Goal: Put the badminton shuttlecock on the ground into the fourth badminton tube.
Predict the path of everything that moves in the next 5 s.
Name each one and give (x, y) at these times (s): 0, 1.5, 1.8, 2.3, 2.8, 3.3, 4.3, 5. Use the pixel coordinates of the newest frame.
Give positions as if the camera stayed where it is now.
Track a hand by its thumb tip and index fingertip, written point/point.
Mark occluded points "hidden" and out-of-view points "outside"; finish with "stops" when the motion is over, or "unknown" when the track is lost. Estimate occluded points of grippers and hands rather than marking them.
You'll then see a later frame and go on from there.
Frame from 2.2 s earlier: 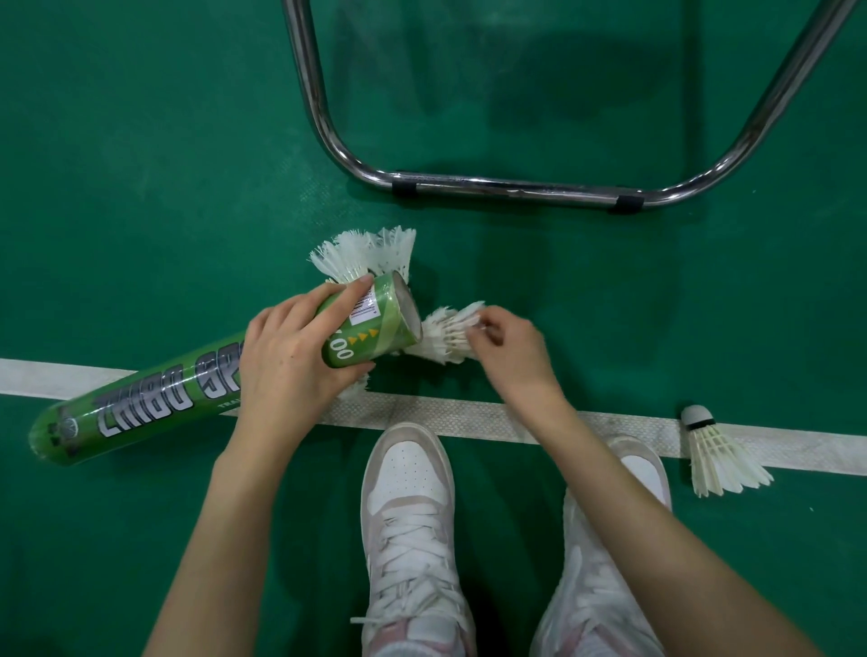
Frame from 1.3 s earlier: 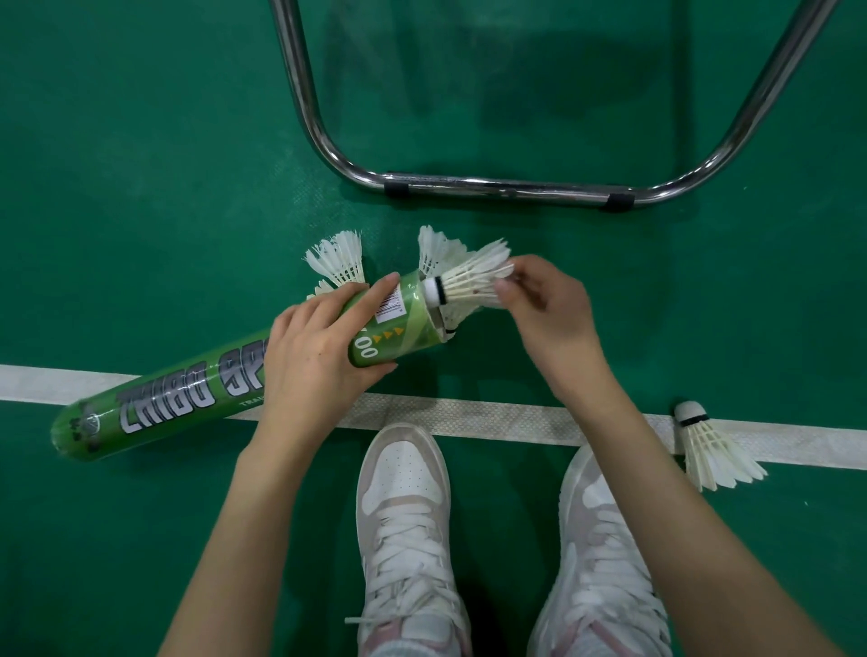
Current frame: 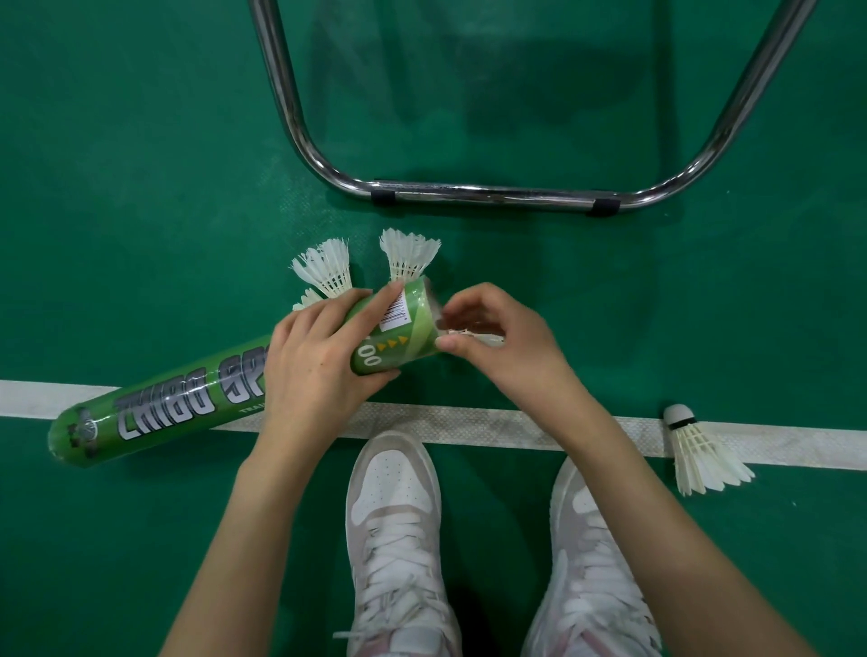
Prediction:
white feather shuttlecock: (474, 337) (439, 315) (437, 311) (434, 308) hidden hidden hidden hidden
white feather shuttlecock: (406, 257) (406, 257) (406, 257) (406, 257) (406, 257) (406, 257) (406, 257) (427, 265)
left hand: (395, 372)/(388, 281) (390, 377)/(381, 290) (395, 372)/(385, 288) (395, 377)/(388, 289) (397, 375)/(389, 289) (398, 376)/(392, 289) (380, 369)/(373, 278) (373, 373)/(364, 281)
right hand: (436, 336)/(442, 315) (404, 347)/(421, 277) (402, 343)/(417, 269) (404, 343)/(427, 254) (408, 341)/(416, 269) (409, 339)/(423, 268) (430, 278)/(435, 252) (433, 277)/(435, 274)

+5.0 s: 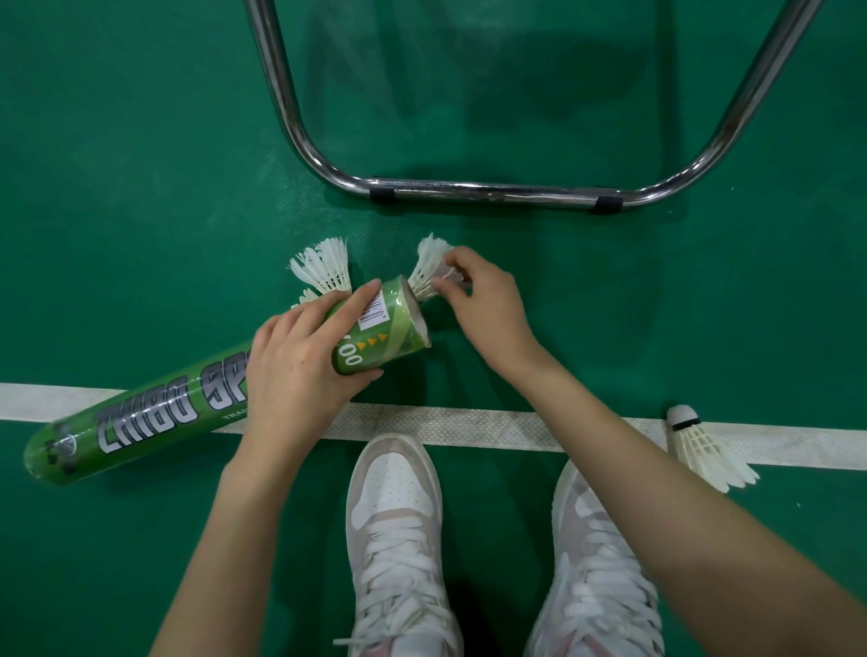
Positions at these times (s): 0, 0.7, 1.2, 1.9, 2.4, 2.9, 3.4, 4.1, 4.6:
green shuttlecock tube with barcode: (230, 385) (252, 384) (255, 387) (303, 383) (399, 369) (428, 362) (416, 356) (312, 355) (246, 356)
white feather shuttlecock: (432, 268) (457, 310) (454, 317) hidden hidden hidden hidden hidden hidden
white feather shuttlecock: (706, 450) (706, 450) (706, 450) (706, 450) (710, 452) (714, 454) (671, 406) (531, 296) (434, 268)
left hand: (375, 375)/(366, 282) (403, 375)/(395, 285) (407, 381)/(400, 289) (457, 373)/(465, 289) (532, 382)/(563, 295) (550, 390)/(589, 302) (539, 382)/(575, 296) (444, 352)/(456, 261) (406, 323)/(387, 246)
right hand: (436, 278)/(438, 274) (404, 338)/(432, 300) (413, 341)/(434, 313) (474, 345)/(494, 318) (681, 412)/(720, 385) (733, 468)/(748, 444) (681, 419)/(697, 392) (523, 299)/(537, 262) (389, 315)/(405, 209)

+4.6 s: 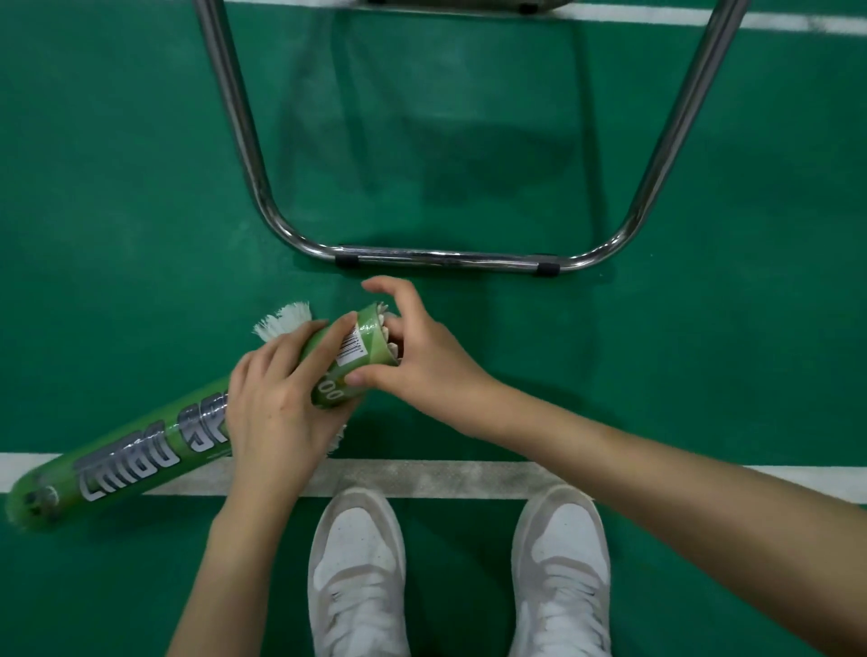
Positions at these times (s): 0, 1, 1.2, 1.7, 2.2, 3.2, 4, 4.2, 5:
green shuttlecock tube with barcode: (207, 420) (141, 438) (130, 440) (113, 459) (106, 454) (123, 439) (134, 449) stops
white feather shuttlecock: (286, 324) (286, 324) (286, 324) (310, 330) (331, 318) hidden hidden hidden hidden
white feather shuttlecock: (295, 383) (295, 383) (295, 383) (295, 383) (295, 383) (295, 383) (339, 358) (334, 352) (327, 331)
left hand: (362, 383)/(343, 314) (308, 402)/(288, 322) (295, 406)/(270, 323) (280, 418)/(251, 335) (274, 408)/(243, 331) (282, 390)/(249, 311) (288, 408)/(265, 328) stops
right hand: (344, 377)/(360, 283) (323, 374)/(300, 296) (337, 365)/(308, 317) (315, 347)/(292, 305) (329, 318)/(336, 319) (268, 370)/(261, 339) (320, 380)/(318, 341) (328, 377)/(316, 326) (333, 321)/(321, 306)

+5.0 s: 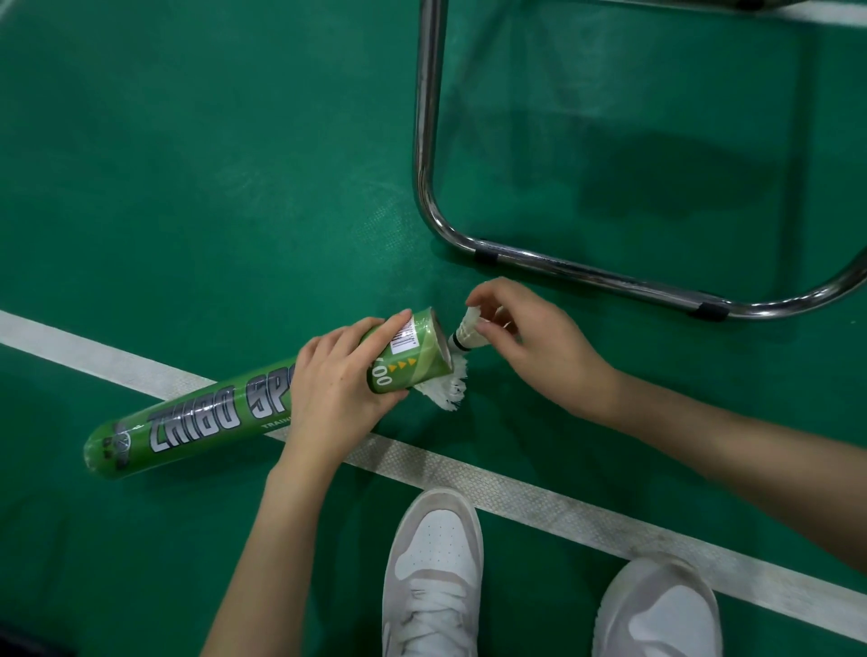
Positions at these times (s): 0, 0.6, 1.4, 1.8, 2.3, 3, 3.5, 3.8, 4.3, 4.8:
green shuttlecock tube with barcode: (270, 397) (274, 399) (280, 402) (282, 406) (271, 401) (274, 407) (315, 402) (328, 400) (332, 399) (352, 399)
white feather shuttlecock: (473, 329) (450, 332) hidden hidden hidden hidden hidden hidden hidden hidden
white feather shuttlecock: (443, 386) (443, 386) (443, 386) (443, 386) (443, 386) (487, 332) (510, 326) (531, 339) hidden hidden
left hand: (403, 393)/(400, 310) (412, 394)/(407, 309) (423, 391)/(417, 315) (421, 403)/(420, 321) (405, 395)/(398, 311) (407, 403)/(402, 317) (450, 391)/(448, 301) (465, 388)/(459, 301) (468, 392)/(467, 306) (487, 399)/(487, 308)
right hand: (477, 319)/(467, 301) (433, 356)/(440, 329) (427, 381)/(415, 353) (435, 394)/(418, 366) (486, 375)/(467, 341) (503, 327)/(483, 313) (482, 330)/(485, 316) (466, 371)/(498, 312) (475, 362)/(504, 312) (501, 375)/(494, 313)

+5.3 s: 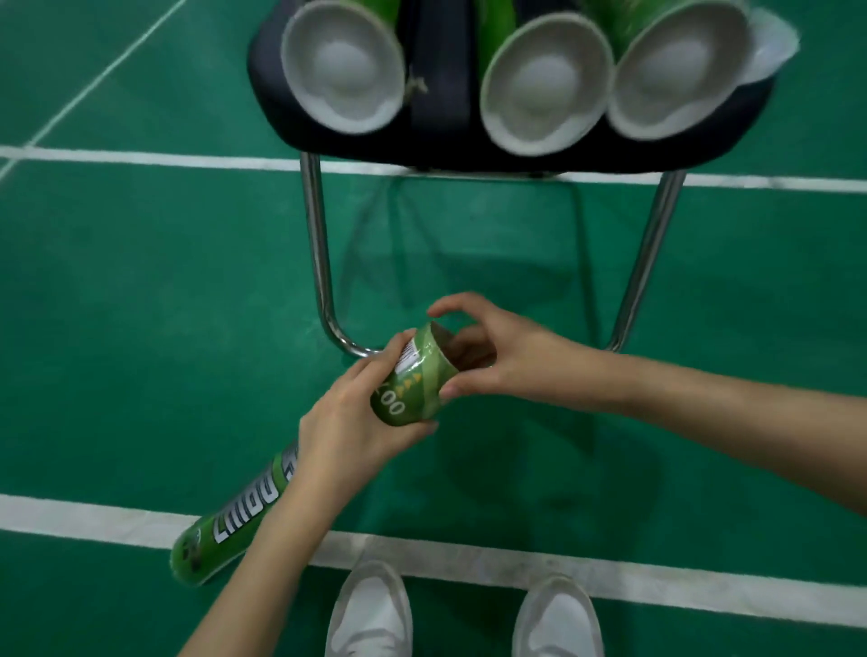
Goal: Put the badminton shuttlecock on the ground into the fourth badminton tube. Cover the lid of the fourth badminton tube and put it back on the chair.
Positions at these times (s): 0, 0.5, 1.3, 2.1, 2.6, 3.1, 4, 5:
green shuttlecock tube with barcode: (318, 456) (352, 429) (522, 247) (485, 352) (490, 359) (500, 361) (481, 332) (489, 323)
white plastic tube lid: (767, 45) (767, 45) (733, 35) outside hidden outside outside outside
left hand: (438, 427)/(413, 328) (559, 378)/(529, 181) (713, 146)/outside (805, 211)/outside (849, 235)/outside (826, 267)/outside (831, 267)/outside (818, 255)/outside
right hand: (436, 394)/(422, 319) (596, 304)/(598, 216) (724, 84)/(732, 77) outside unknown

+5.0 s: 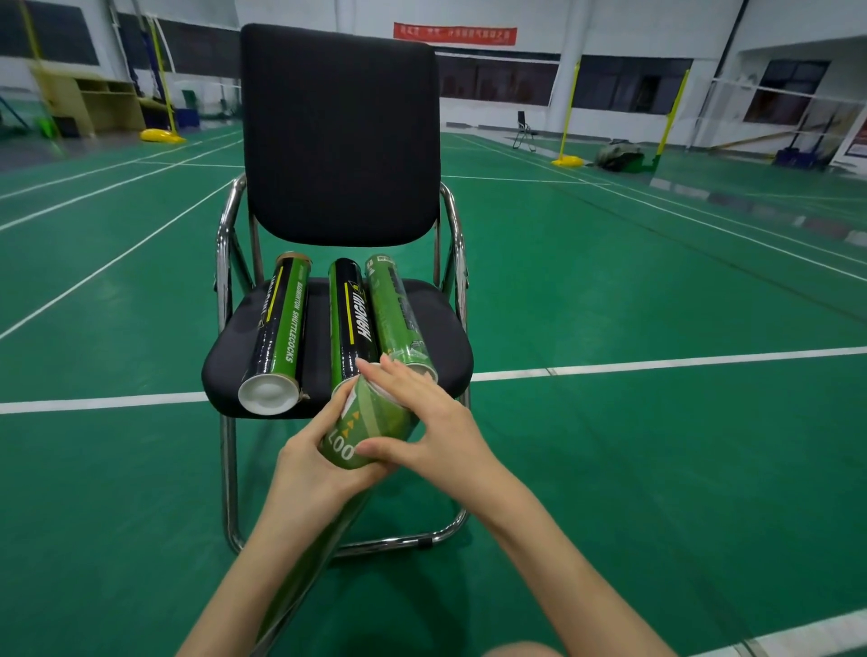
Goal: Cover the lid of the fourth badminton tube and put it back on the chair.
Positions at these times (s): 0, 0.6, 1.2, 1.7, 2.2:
green shuttlecock tube with barcode: (321, 508) (309, 500) (257, 509) (329, 296) (453, 299)
white plastic tube lid: (390, 383) (378, 382) (415, 407) (491, 294) (499, 342)
left hand: (400, 474)/(364, 379) (380, 462)/(352, 373) (394, 505)/(377, 371) (429, 350)/(445, 218) (423, 382)/(427, 321)
right hand: (353, 448)/(354, 356) (347, 418)/(339, 355) (398, 419)/(387, 362) (452, 330)/(477, 241) (464, 360)/(493, 306)

